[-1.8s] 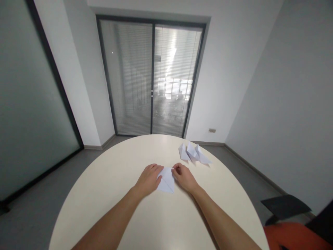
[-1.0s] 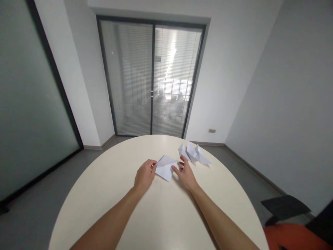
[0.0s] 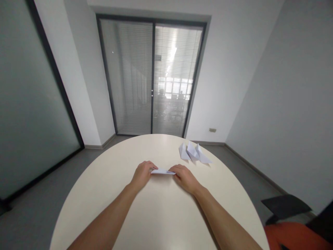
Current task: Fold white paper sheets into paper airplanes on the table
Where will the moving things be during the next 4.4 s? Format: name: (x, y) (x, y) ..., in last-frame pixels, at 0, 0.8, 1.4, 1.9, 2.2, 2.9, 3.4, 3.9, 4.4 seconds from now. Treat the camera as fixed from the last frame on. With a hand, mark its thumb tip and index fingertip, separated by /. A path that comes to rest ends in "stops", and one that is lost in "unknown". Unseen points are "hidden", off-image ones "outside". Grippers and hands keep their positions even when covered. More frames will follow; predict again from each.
left hand: (153, 171)/(158, 170) (164, 179)/(166, 171) (165, 184)/(168, 173) (165, 181)/(167, 172) (164, 175)/(166, 173) (157, 170)/(160, 165) (157, 172)/(161, 165) (157, 175)/(166, 170) (163, 177)/(167, 171)
right hand: (176, 175)/(167, 174) (169, 180)/(164, 171) (169, 174)/(164, 169) (171, 175)/(166, 170) (172, 169)/(169, 170) (174, 170)/(170, 164) (175, 172)/(168, 168) (173, 173)/(167, 168) (168, 180)/(164, 169)

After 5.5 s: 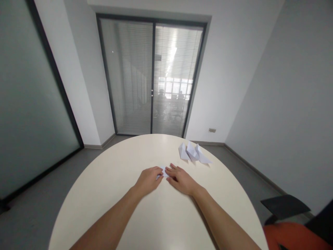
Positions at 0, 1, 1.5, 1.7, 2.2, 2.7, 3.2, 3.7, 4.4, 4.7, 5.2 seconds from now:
left hand: (162, 175)/(164, 176) (162, 173)/(164, 174) (161, 170)/(161, 170) (161, 172)/(162, 171) (159, 172)/(161, 172) (160, 170)/(163, 169) (157, 169)/(162, 164) (157, 169)/(160, 168) (162, 174)/(161, 169) (163, 178)/(167, 170) (165, 180)/(163, 169)
right hand: (168, 179)/(162, 173) (170, 174)/(166, 173) (175, 170)/(168, 167) (176, 169)/(169, 166) (177, 169)/(172, 165) (171, 168)/(171, 161) (172, 170)/(169, 159) (172, 175)/(163, 171) (167, 180)/(164, 170) (166, 180)/(162, 170) (167, 178)/(163, 178)

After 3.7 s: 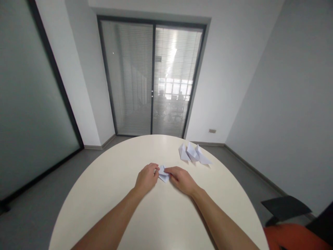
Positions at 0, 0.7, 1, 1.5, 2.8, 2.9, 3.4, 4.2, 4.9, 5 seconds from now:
left hand: (157, 170)/(160, 169) (162, 175)/(161, 170) (164, 179)/(167, 171) (165, 180)/(163, 170) (165, 179)/(167, 171) (165, 179)/(166, 170) (164, 176)/(167, 165) (162, 167)/(165, 164) (161, 165)/(164, 165) (160, 165)/(163, 165)
right hand: (172, 176)/(164, 171) (167, 180)/(164, 170) (167, 181)/(162, 171) (167, 178)/(163, 178) (169, 180)/(164, 170) (169, 180)/(165, 169) (170, 178)/(166, 162) (171, 172)/(164, 163) (171, 172)/(165, 164) (172, 171)/(166, 165)

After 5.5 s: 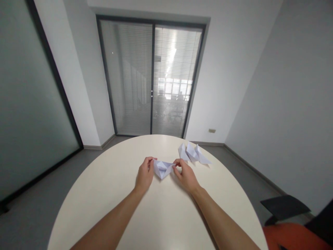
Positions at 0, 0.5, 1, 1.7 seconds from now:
left hand: (153, 161)/(156, 160) (146, 158)/(147, 159) (152, 163)/(150, 160) (158, 166)/(160, 165)
right hand: (174, 167)/(174, 165) (178, 165)/(174, 160) (178, 167)/(176, 166) (175, 175)/(170, 158)

